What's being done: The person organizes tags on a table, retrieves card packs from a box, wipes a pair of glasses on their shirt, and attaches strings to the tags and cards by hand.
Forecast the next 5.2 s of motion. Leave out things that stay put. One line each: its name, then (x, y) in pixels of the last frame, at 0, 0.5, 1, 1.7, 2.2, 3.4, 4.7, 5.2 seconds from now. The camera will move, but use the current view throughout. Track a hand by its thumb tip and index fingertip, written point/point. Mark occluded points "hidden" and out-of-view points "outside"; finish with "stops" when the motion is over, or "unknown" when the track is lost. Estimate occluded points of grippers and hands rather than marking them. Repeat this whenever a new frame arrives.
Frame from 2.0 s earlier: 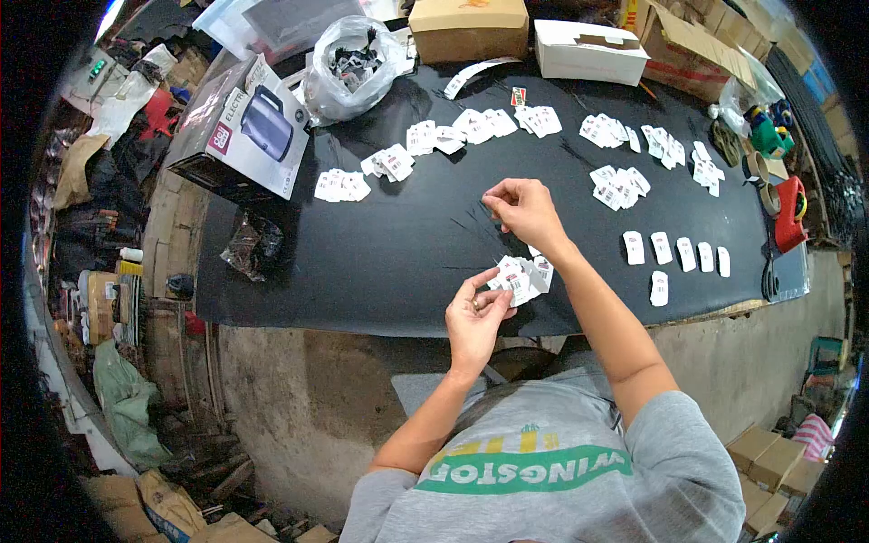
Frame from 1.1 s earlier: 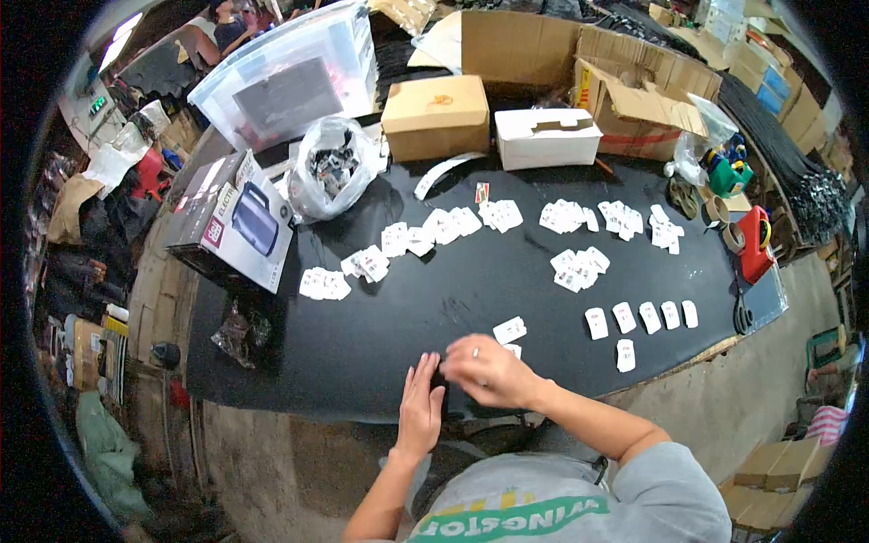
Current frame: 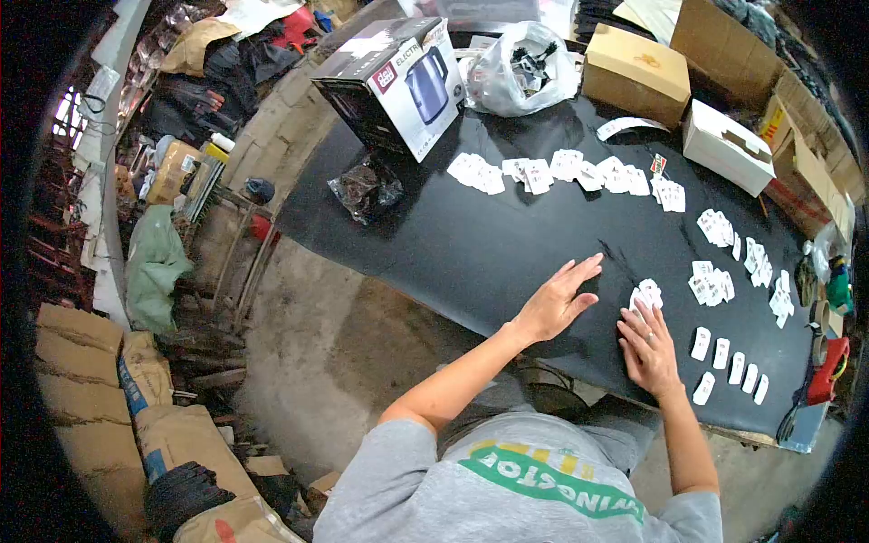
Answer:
single red and black brand card: (657, 164) (657, 164) (657, 164) (657, 164) (652, 169) (692, 135) (546, 279) (572, 272)
single white tag with black string: hidden hidden hidden hidden hidden hidden (651, 303) (632, 313)
left hand: (597, 300)/(598, 260) (417, 265)/(406, 248) (518, 243)/(519, 229) (660, 156)/(662, 143) (659, 170)/(656, 149) (685, 117)/(680, 110) (538, 275)/(539, 278) (566, 271)/(564, 271)
right hand: (624, 345)/(620, 326) (607, 362)/(607, 349) (603, 352)/(606, 340) (599, 361)/(604, 359) (599, 357)/(603, 356) (600, 355)/(601, 354) (650, 265)/(648, 266) (619, 270)/(615, 263)

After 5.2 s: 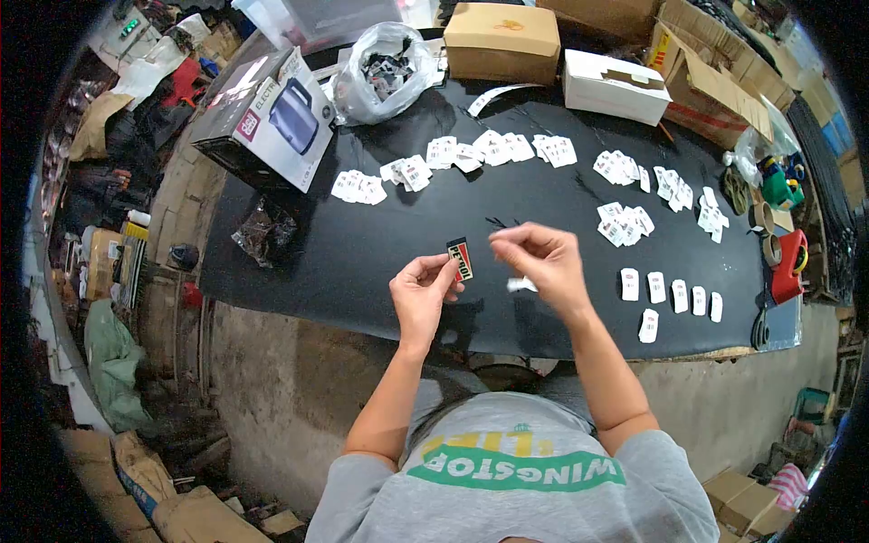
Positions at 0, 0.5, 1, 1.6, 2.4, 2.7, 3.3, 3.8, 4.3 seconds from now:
single red and black brand card: (460, 259) (450, 263) (432, 285) (413, 307) hidden hidden (413, 294) stops
single white tag with black string: (521, 285) (498, 322) (491, 310) (425, 283) (380, 285) (394, 280) (421, 270) stops
open cardboard box with red tape: (706, 88) (706, 88) (706, 88) (706, 88) (706, 88) (706, 88) (706, 88) (706, 88) (726, 80)
left hand: (453, 260)/(453, 260) (440, 266)/(441, 263) (440, 275)/(444, 261) (405, 302)/(402, 294) (418, 273)/(413, 266) (609, 220)/(574, 185) (702, 80)/(699, 62) (714, 56)/(711, 45) (725, 40)/(727, 42)
right hand: (499, 246)/(494, 240) (470, 265)/(470, 267) (463, 261)/(462, 236) (394, 225)/(401, 233) (794, 437)/(827, 410) unknown

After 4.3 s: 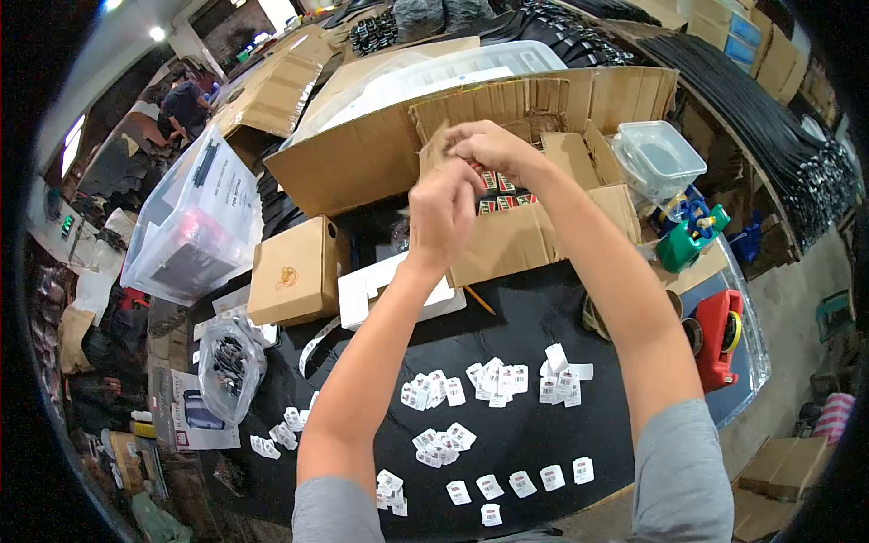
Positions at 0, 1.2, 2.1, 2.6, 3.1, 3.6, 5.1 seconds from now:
left hand: (467, 181)/(475, 181) (437, 222)/(444, 223) (440, 230)/(445, 231) (439, 230)/(446, 231) (440, 231)/(445, 230) (440, 230)/(446, 230) (438, 250)/(413, 213)
right hand: (451, 150)/(435, 146) (452, 168)/(490, 151) (464, 181)/(491, 158) (462, 181)/(491, 159) (465, 178)/(491, 159) (462, 180)/(492, 158) (451, 172)/(494, 151)

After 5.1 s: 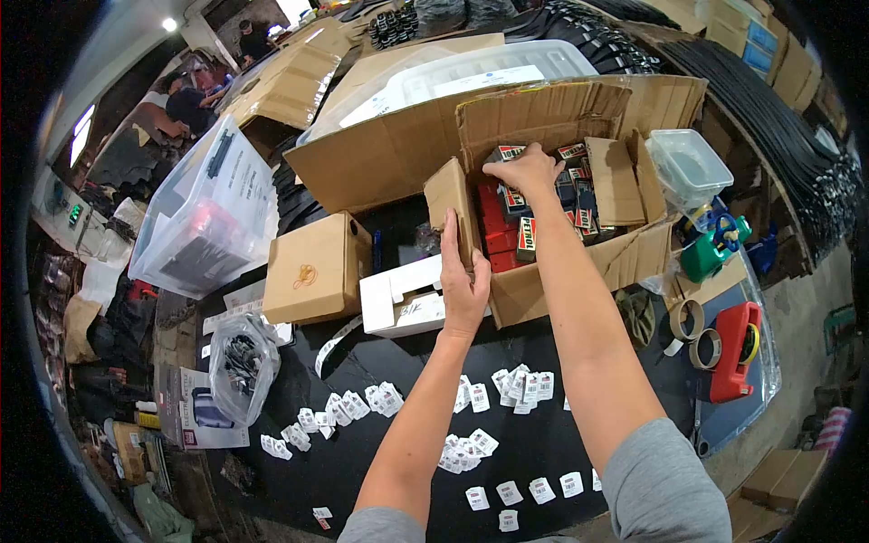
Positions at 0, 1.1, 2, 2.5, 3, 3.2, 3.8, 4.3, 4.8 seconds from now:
pack of red and black brand cards: (509, 155) (495, 151) (513, 485) outside (371, 541) outside (376, 541) (369, 542) outside
left hand: (475, 255)/(451, 215) (468, 225)/(447, 196) (461, 406)/(471, 374) outside/(434, 541) outside/(387, 539) outside/(373, 540) outside/(386, 528) outside/(370, 519) outside/(330, 532)
right hand: (485, 173)/(529, 153) (476, 168)/(513, 150) (508, 506)/(522, 469) outside outside outside outside outside outside

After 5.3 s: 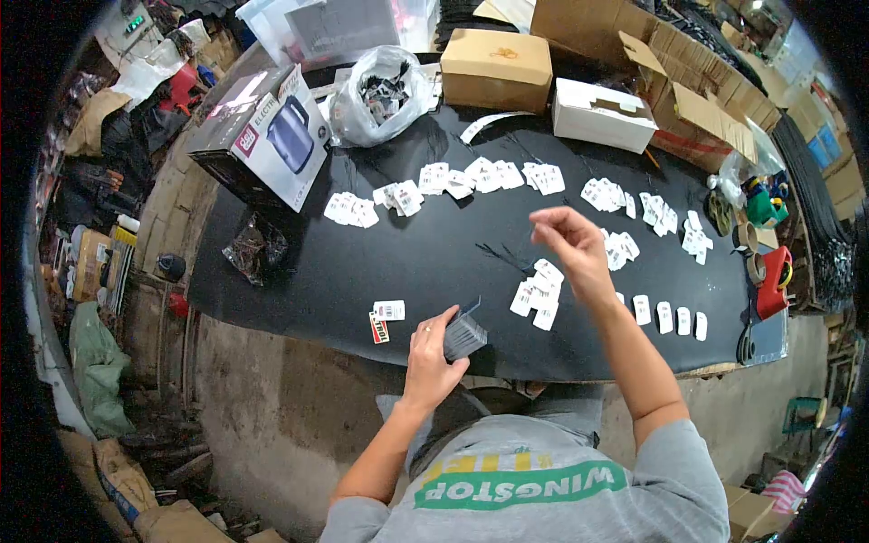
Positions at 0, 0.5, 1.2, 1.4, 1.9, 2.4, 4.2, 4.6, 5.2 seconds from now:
pack of red and black brand cards: (464, 335) (461, 327) (454, 310) (455, 307) (431, 305) (327, 283) hidden hidden (334, 288)
left hand: (459, 355)/(457, 309) (456, 348)/(451, 304) (450, 332)/(435, 288) (453, 332)/(436, 284) (437, 325)/(415, 283) (352, 292)/(300, 272) unknown
right hand: (540, 229)/(533, 222) (554, 138)/(550, 135) (538, 171)/(532, 158) (514, 250)/(507, 221) (472, 283)/(473, 252) (538, 300)/(539, 271) unknown

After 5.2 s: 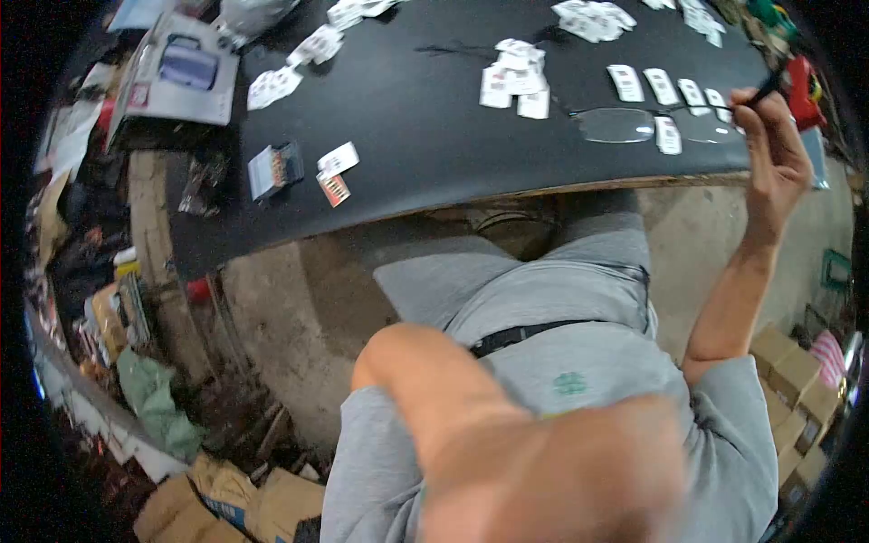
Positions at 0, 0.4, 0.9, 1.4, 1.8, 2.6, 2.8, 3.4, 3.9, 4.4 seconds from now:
black-framed eyeglasses: (661, 125) (681, 137) (681, 135) (674, 133) (668, 129) (665, 130) (659, 131) (698, 146) (714, 172) (668, 181)
left hand: outside (614, 506)/(574, 519) (637, 261)/(665, 399) (492, 151)/(595, 350) (562, 480)/(605, 487) (601, 444)/(636, 429) (605, 367)/(637, 397) (607, 509)/(618, 477) outside (647, 449)/(596, 473)
right hand: (744, 112)/(743, 97) (762, 140)/(759, 123) (757, 137)/(753, 120) (745, 132)/(748, 122) (732, 131)/(735, 126) (727, 130)/(728, 122) (722, 128)/(725, 121) (732, 145)/(742, 139) (744, 165)/(759, 158) (718, 171)/(726, 165)

